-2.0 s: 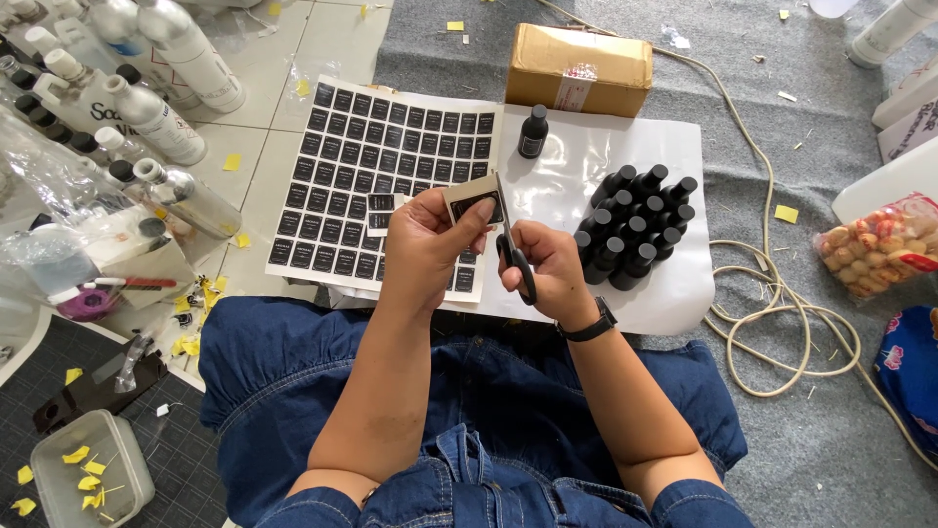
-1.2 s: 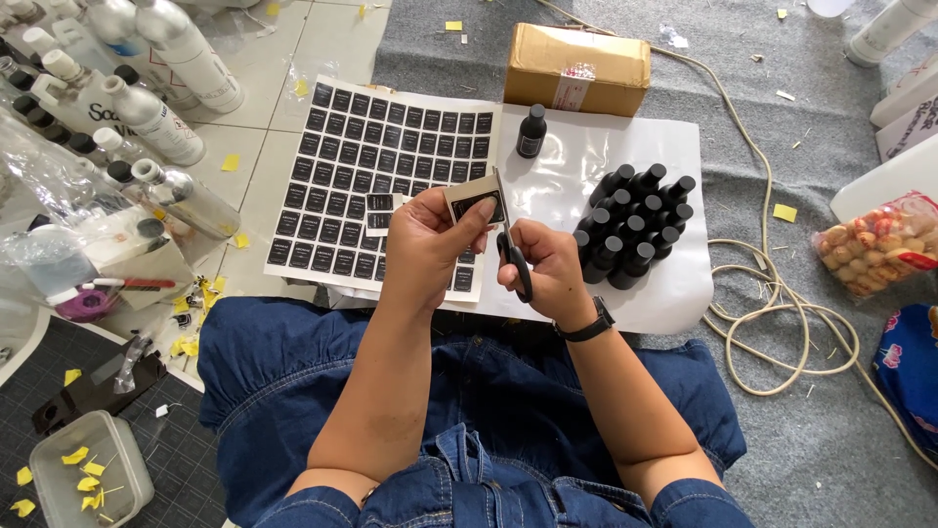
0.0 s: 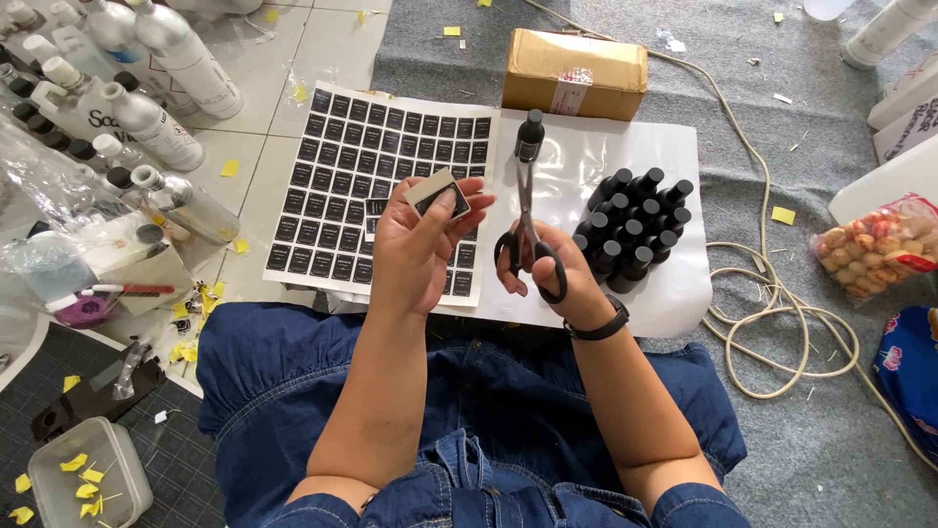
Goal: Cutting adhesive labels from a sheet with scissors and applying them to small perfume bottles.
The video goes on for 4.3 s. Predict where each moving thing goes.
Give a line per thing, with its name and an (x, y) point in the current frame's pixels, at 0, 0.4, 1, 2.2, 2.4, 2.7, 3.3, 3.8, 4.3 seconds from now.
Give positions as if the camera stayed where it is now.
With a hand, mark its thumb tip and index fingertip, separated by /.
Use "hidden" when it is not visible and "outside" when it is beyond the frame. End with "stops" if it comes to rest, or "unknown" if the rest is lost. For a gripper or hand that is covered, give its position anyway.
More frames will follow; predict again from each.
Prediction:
small black label on white backing: (438, 198) (464, 185) (492, 232) (457, 189) stops
black-handled scissors: (526, 227) (556, 216) (569, 218) (495, 256) stops
left hand: (447, 195)/(435, 189) (472, 206)/(465, 200) (495, 237)/(494, 244) (469, 191)/(464, 195) (472, 193)/(467, 199) stops
right hand: (551, 265)/(504, 263) (519, 244)/(518, 223) (526, 236)/(531, 230) (474, 289)/(470, 265) (470, 298)/(465, 272) (471, 292)/(469, 274) (475, 285)/(474, 271) (475, 283)/(480, 274) (474, 284)/(484, 277)

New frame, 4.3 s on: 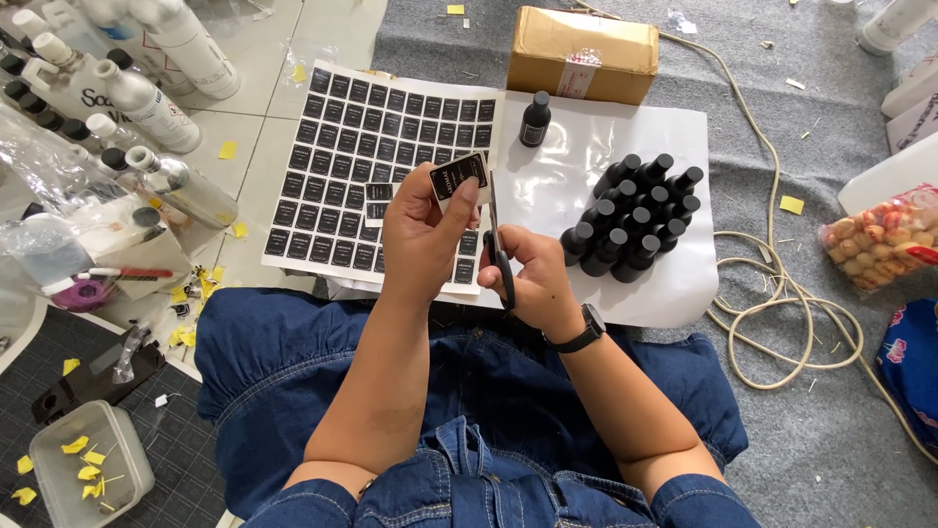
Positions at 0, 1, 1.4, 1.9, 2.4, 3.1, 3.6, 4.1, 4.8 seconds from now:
small black label on white backing: (460, 179) (457, 181) (465, 189) (470, 188) (470, 188) (466, 189) (465, 189) (465, 187) (475, 193)
left hand: (471, 184)/(471, 190) (470, 187)/(468, 191) (478, 194)/(473, 199) (483, 196)/(475, 203) (482, 194)/(477, 200) (480, 195)/(476, 197) (479, 196)/(475, 198) (480, 194)/(475, 197) (490, 200)/(485, 204)

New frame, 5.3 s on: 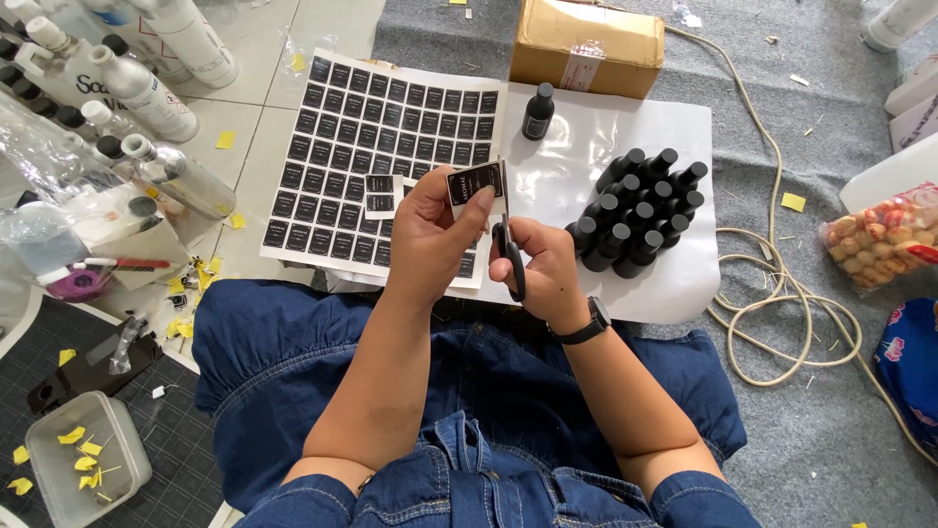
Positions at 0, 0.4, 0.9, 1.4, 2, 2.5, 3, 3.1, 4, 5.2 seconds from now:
left hand: (488, 194)/(483, 195) (487, 194)/(482, 195) (486, 193)/(480, 197) (486, 193)/(481, 194) (486, 192)/(481, 193) (492, 196)/(490, 198) (488, 194)/(472, 187) (484, 193)/(468, 182) (475, 187)/(481, 190) (486, 194)/(484, 207)
right hand: (485, 272)/(494, 264) (485, 270)/(498, 266) (488, 269)/(499, 267) (483, 267)/(499, 268) (483, 265)/(501, 269) (488, 259)/(505, 268) (501, 261)/(499, 268) (499, 262)/(498, 265) (484, 270)/(487, 260) (486, 286)/(480, 263)

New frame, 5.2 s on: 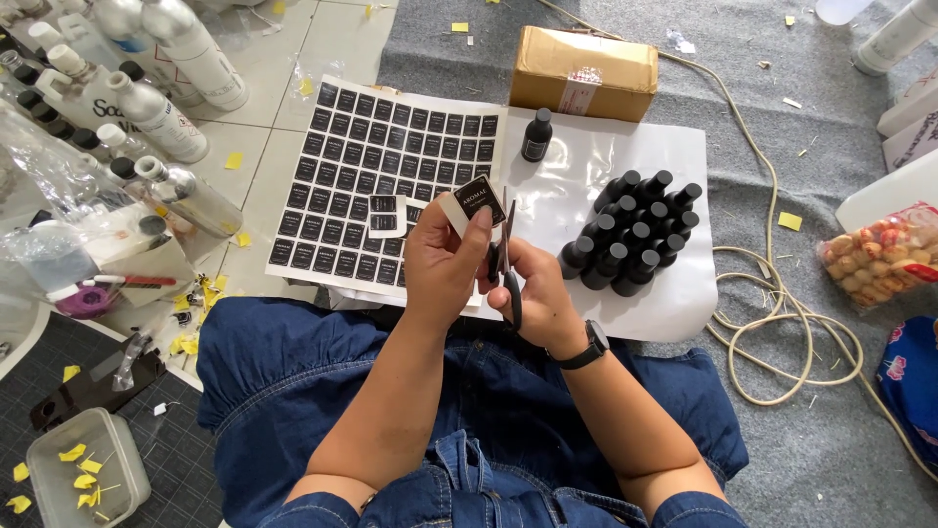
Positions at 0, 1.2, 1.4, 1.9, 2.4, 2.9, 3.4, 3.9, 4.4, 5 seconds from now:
left hand: (486, 214)/(484, 226) (487, 215)/(484, 228) (489, 214)/(485, 226) (487, 218)/(484, 224) (485, 221)/(482, 213) (484, 221)/(480, 207) (480, 222)/(478, 209) stops
right hand: (486, 302)/(481, 280) (488, 298)/(482, 280) (490, 296)/(485, 281) (506, 302)/(500, 288) (508, 300)/(505, 289) (506, 299)/(508, 288) (505, 299)/(509, 288) (501, 298)/(510, 288) stops

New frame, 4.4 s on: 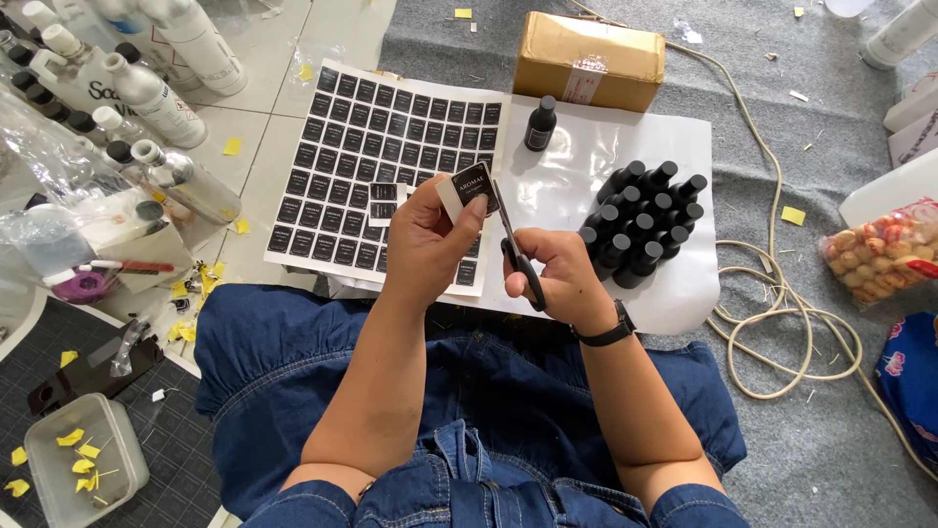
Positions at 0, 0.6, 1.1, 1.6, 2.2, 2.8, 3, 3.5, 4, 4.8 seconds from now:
small black label on white backing: (467, 191) (467, 190) (466, 188) (464, 188) (479, 200) (478, 199) (478, 198) (486, 200) stops
left hand: (480, 210)/(479, 198) (478, 207)/(477, 201) (479, 205)/(478, 202) (477, 206)/(476, 201) (489, 218)/(489, 210) (487, 217)/(488, 205) (489, 217)/(489, 203) (495, 219)/(494, 213) (500, 221)/(495, 223) (498, 219)/(493, 222)

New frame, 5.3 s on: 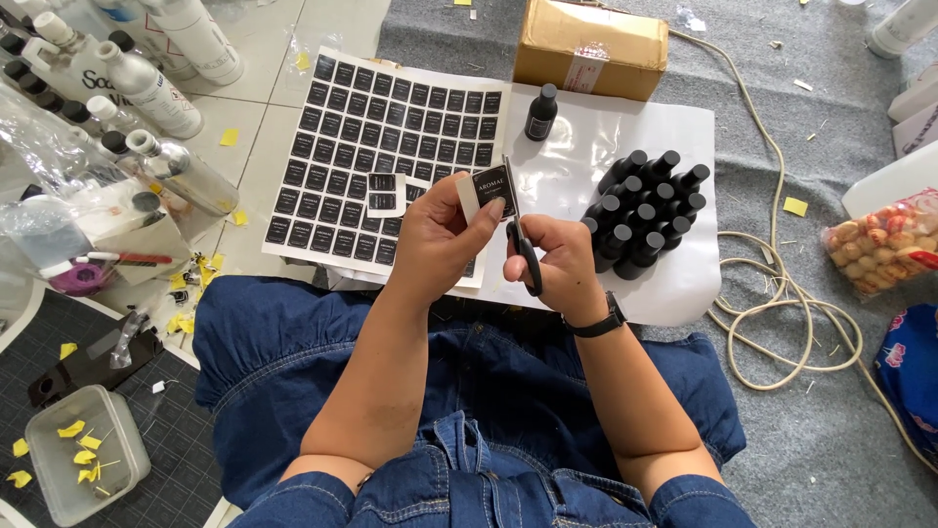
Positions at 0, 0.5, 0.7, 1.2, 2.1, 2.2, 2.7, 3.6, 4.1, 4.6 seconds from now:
small black label on white backing: (487, 194) (492, 194) (484, 190) (463, 182) (437, 167) (432, 166) (433, 166) (434, 169) (442, 173) (466, 191)
black-handled scissors: (519, 232) (522, 229) (525, 235) (527, 229) (537, 213) (542, 207) (536, 209) (541, 230) (561, 240) (571, 237)
left hand: (497, 209)/(494, 211) (501, 210)/(499, 206) (494, 204)/(493, 199) (468, 187)/(476, 172) (442, 175)/(475, 176) (437, 172)/(470, 175) (438, 174)/(469, 182) (438, 173)/(467, 188) (446, 175)/(477, 186) (476, 198)/(500, 197)
right hand: (500, 273)/(516, 264) (504, 266)/(518, 265) (520, 275)/(516, 272) (557, 251)/(517, 275) (564, 216)/(524, 261) (574, 210)/(528, 257) (549, 208)/(529, 245) (559, 232)/(557, 272) (556, 253)/(571, 284) (578, 251)/(580, 282)

